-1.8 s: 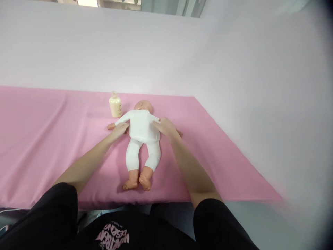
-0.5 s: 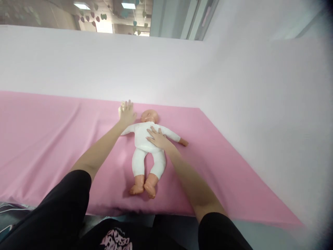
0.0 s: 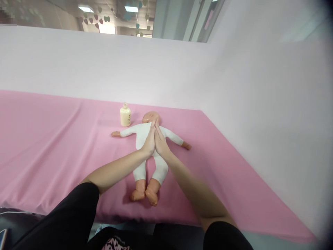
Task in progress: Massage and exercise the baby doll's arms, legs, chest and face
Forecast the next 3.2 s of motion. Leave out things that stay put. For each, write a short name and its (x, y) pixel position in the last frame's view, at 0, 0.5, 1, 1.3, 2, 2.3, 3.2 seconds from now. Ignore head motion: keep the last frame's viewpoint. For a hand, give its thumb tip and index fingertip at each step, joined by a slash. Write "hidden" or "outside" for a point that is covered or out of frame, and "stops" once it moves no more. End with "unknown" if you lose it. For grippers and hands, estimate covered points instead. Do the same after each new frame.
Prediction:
left hand: (158, 131)/(161, 121) (159, 127)/(156, 113) (152, 133)/(154, 127) (151, 133)/(149, 125) (159, 146)/(162, 146) (154, 135)/(157, 140) (149, 131)/(148, 123)
right hand: (153, 130)/(155, 118) (150, 133)/(144, 124) (147, 143)/(142, 140) (158, 136)/(154, 128) (155, 134)/(151, 128) (156, 136)/(160, 130) (154, 139)/(154, 148)

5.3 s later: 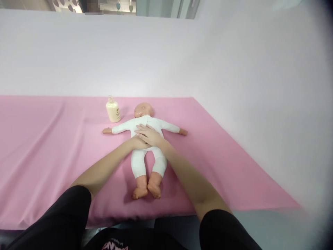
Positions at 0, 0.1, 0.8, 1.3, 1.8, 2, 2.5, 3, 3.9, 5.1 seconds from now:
right hand: (138, 133)/(133, 132) (140, 131)/(135, 129) (148, 131)/(149, 123) (142, 134)/(137, 133) (156, 125)/(157, 119) (163, 125)/(163, 121) (146, 129)/(147, 120) (128, 154)/(129, 137) (152, 122)/(150, 119) (148, 130)/(147, 120)

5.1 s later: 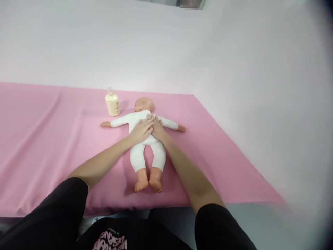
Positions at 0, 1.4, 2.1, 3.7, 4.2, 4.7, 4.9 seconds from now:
left hand: (152, 129)/(156, 125) (138, 120)/(139, 114) (134, 118)/(133, 114) (148, 137)/(148, 137) unknown
right hand: (147, 125)/(147, 115) (154, 120)/(155, 115) (160, 121)/(161, 118) unknown

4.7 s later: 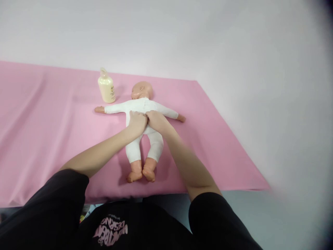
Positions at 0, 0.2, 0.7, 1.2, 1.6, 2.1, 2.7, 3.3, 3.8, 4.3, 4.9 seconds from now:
left hand: (144, 119)/(146, 120) (145, 118)/(145, 119) (144, 113)/(143, 113) (144, 112)/(144, 110) (143, 112)/(143, 108) (143, 112)/(143, 102) (144, 112)/(144, 105) (145, 117)/(145, 111) (141, 128)/(146, 125) (140, 121)/(143, 119) (141, 114)/(142, 114)
right hand: (148, 118)/(144, 119) (149, 117)/(146, 120) (148, 113)/(145, 113) (150, 111)/(146, 111) (149, 111)/(144, 108) (149, 111)/(147, 99) (147, 111)/(145, 102) (148, 118)/(144, 115) (149, 122)/(148, 125) unknown

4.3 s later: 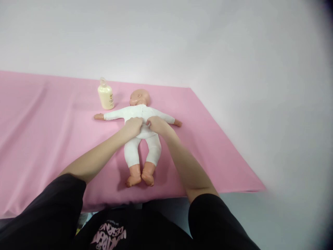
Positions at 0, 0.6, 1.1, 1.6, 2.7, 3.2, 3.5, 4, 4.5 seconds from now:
left hand: (139, 126)/(141, 124) (139, 120)/(140, 119) (139, 117)/(139, 117) (137, 115)/(139, 116) unknown

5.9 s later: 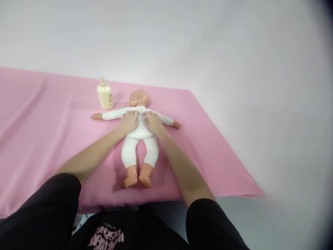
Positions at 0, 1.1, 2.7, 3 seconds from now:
right hand: (147, 119)/(143, 114) (147, 116)/(143, 112) (151, 126)/(145, 126) unknown

